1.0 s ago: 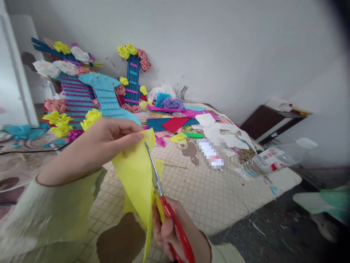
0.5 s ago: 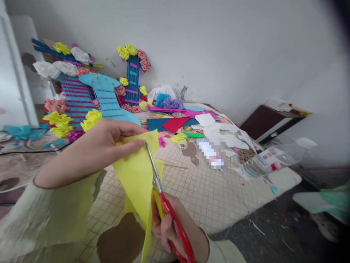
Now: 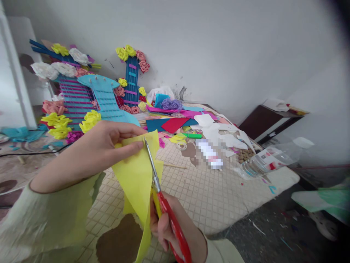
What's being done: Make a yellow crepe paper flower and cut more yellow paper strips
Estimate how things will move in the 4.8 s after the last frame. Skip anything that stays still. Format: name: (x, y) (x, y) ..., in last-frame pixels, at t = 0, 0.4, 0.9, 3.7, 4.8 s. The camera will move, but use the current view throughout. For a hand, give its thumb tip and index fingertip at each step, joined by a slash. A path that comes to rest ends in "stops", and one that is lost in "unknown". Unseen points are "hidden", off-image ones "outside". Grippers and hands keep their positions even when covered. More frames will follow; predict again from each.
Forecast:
red and yellow handled scissors: (160, 196) (161, 195) (161, 196) (178, 182) (204, 177)
folded yellow crepe paper sheet: (134, 175) (134, 175) (134, 175) (137, 180) (129, 196)
left hand: (149, 145)/(154, 134) (150, 144)/(154, 135) (149, 145)/(155, 135) (138, 137)/(142, 128) unknown
right hand: (153, 209)/(156, 212) (162, 217)/(160, 216) (162, 225)/(154, 219) (185, 186)/(168, 198) (210, 171)/(194, 183)

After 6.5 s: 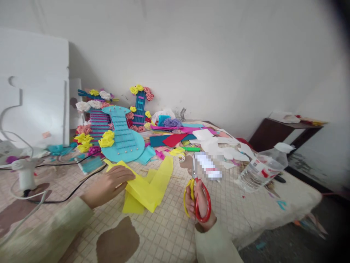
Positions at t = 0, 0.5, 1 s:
folded yellow crepe paper sheet: (138, 186) (136, 193) (140, 191)
left hand: (127, 181)/(135, 179) (127, 188)/(141, 183) (129, 187)/(139, 181)
right hand: (185, 185)/(181, 183) (185, 184)/(182, 182) (201, 179)/(187, 192)

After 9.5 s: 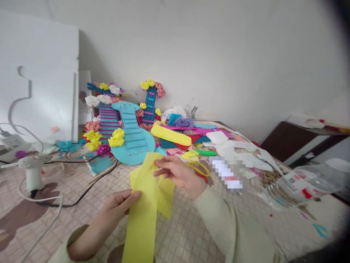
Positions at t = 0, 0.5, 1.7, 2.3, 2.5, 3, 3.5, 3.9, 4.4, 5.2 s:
long yellow crepe paper strip: (143, 208) (171, 198) (128, 213) (129, 206) (145, 216) (141, 219) (142, 220) (145, 224) stops
small yellow crepe paper piece: (166, 197) hidden (163, 197) (163, 190) (166, 179) stops
right hand: (155, 162)/(157, 164) (180, 201)/(175, 195) (168, 185)/(170, 179) (150, 169)/(149, 171) (135, 200)/(138, 195) (150, 223)/(145, 224) (151, 221)/(152, 220) (155, 219)/(157, 210) (164, 196)/(169, 198) (191, 174)/(192, 165)

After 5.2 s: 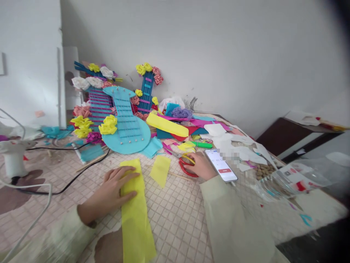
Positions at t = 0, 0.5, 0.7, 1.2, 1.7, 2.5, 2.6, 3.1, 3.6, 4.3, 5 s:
red and yellow handled scissors: (186, 162) (185, 162) (185, 163) (186, 162) (190, 156) (176, 172) (175, 171) (173, 171) stops
right hand: (186, 165)/(187, 156) (185, 164)/(186, 157) (185, 164)/(186, 157) (186, 164)/(186, 155) (188, 168)/(181, 155) (181, 177)/(180, 175) (179, 177)/(179, 175) (177, 177)/(176, 176) (178, 178)/(175, 176) (176, 177)/(177, 176) (178, 179)/(177, 175)

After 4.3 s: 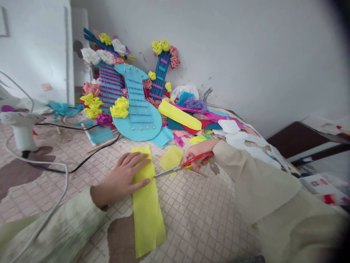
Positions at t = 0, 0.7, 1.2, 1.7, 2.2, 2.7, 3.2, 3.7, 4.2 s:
red and yellow handled scissors: (185, 165) (186, 166) (195, 168) (214, 148) (210, 155) (188, 149) (183, 150) (187, 151) (190, 153)
long yellow crepe paper strip: (147, 203) (146, 202) (152, 194) (169, 124) (238, 72) (189, 61) (176, 91) (169, 99) (172, 104)
long yellow crepe paper strip: hidden hidden hidden (145, 171) (154, 178) stops
left hand: (148, 180)/(152, 162) (139, 162)/(142, 148) (116, 153)/(118, 142) unknown
right hand: (189, 171)/(189, 169) (193, 173)/(190, 169) (203, 173)/(194, 170) (224, 161)/(211, 155) (203, 169)/(202, 148) (180, 157)/(185, 143) (176, 160)/(183, 148) (192, 149)/(184, 146) (188, 154)/(186, 147)

